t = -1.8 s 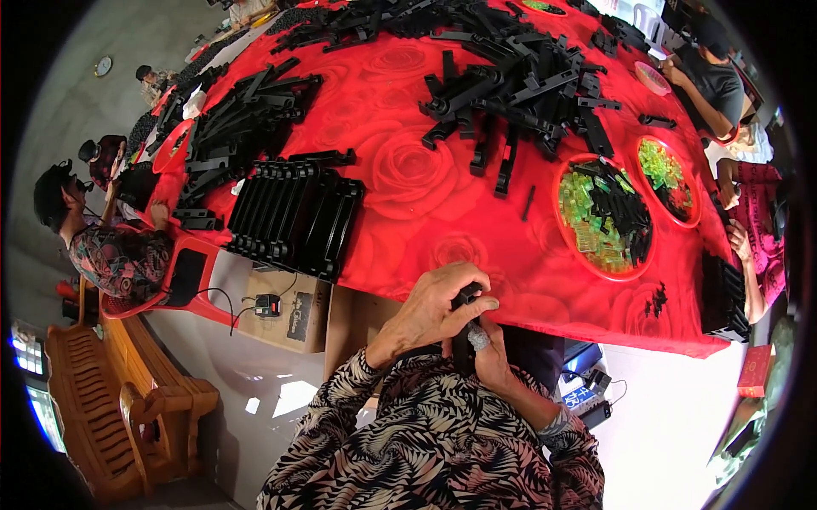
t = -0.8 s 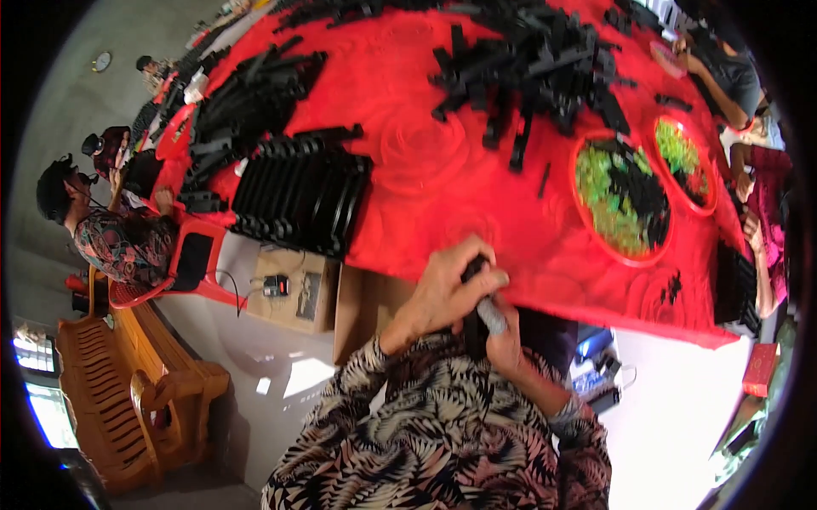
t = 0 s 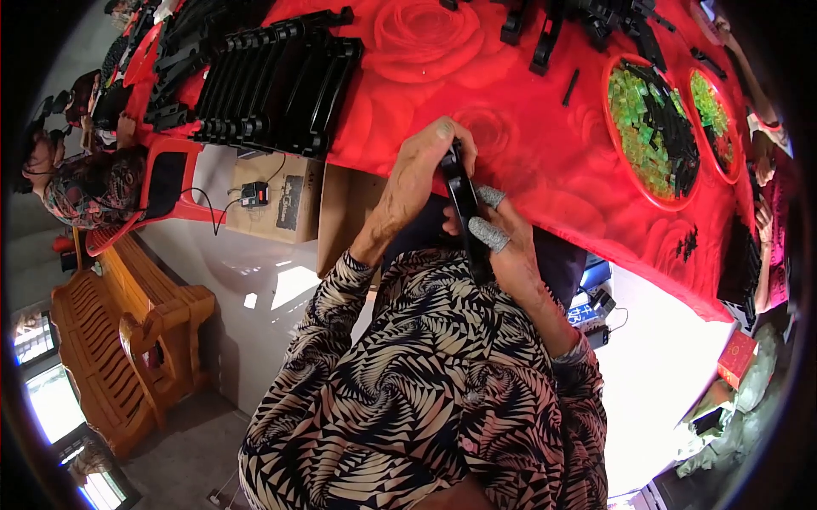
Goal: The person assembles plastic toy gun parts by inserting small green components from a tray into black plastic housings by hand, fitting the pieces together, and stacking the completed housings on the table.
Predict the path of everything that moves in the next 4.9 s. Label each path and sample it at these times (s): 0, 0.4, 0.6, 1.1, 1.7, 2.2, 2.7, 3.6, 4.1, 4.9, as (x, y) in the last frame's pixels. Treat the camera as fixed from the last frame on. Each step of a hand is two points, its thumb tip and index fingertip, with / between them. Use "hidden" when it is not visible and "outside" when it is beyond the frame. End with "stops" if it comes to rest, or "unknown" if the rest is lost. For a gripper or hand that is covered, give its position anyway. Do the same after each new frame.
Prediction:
long black plastic housing with green insert: (465, 208) (479, 230) (480, 227) (487, 245) (454, 210) (456, 210) (448, 215) (455, 180) (471, 176) (527, 200)
left hand: (445, 125)/(467, 157) (489, 182)/(490, 185) (496, 182)/(494, 183) (505, 203)/(495, 197) (428, 139)/(451, 159) (431, 139)/(453, 157) (416, 143)/(437, 165) (348, 126)/(393, 130) (358, 131)/(404, 128) (455, 200)/(457, 189)
right hand: (474, 219)/(464, 192) (478, 226)/(464, 228) (482, 227)/(463, 224) (484, 229)/(464, 241) (458, 238)/(454, 206) (466, 242)/(456, 236) (458, 234)/(452, 227) (519, 242)/(546, 204) (543, 227)/(568, 185) (608, 195)/(601, 173)

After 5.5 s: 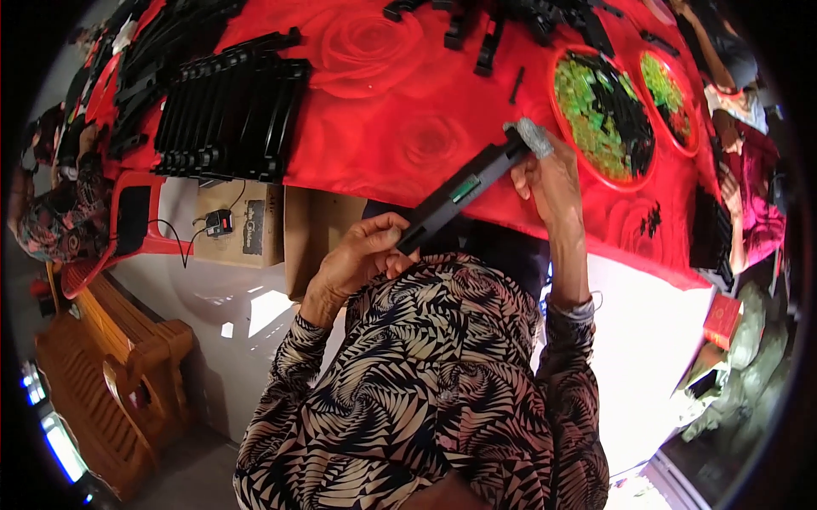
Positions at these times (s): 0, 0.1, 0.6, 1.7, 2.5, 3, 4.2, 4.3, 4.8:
long black plastic housing with green insert: (463, 190) (462, 187) (458, 189) (461, 168) (458, 175) (467, 167) (407, 215) stops
left hand: (392, 228)/(407, 229) (388, 223)/(405, 225) (384, 220)/(400, 223) (419, 245)/(405, 228) (427, 235)/(417, 213) (439, 232)/(434, 220) (374, 235)/(372, 210) (374, 233)/(373, 209) (364, 230)/(367, 205)
right hand: (528, 129)/(513, 132) (528, 126)/(513, 134) (530, 131)/(512, 135) (520, 133)/(507, 110) (477, 162)/(491, 126) (471, 173)/(488, 131) (460, 211)/(440, 200) (462, 211)/(442, 199) (449, 208)/(436, 193)

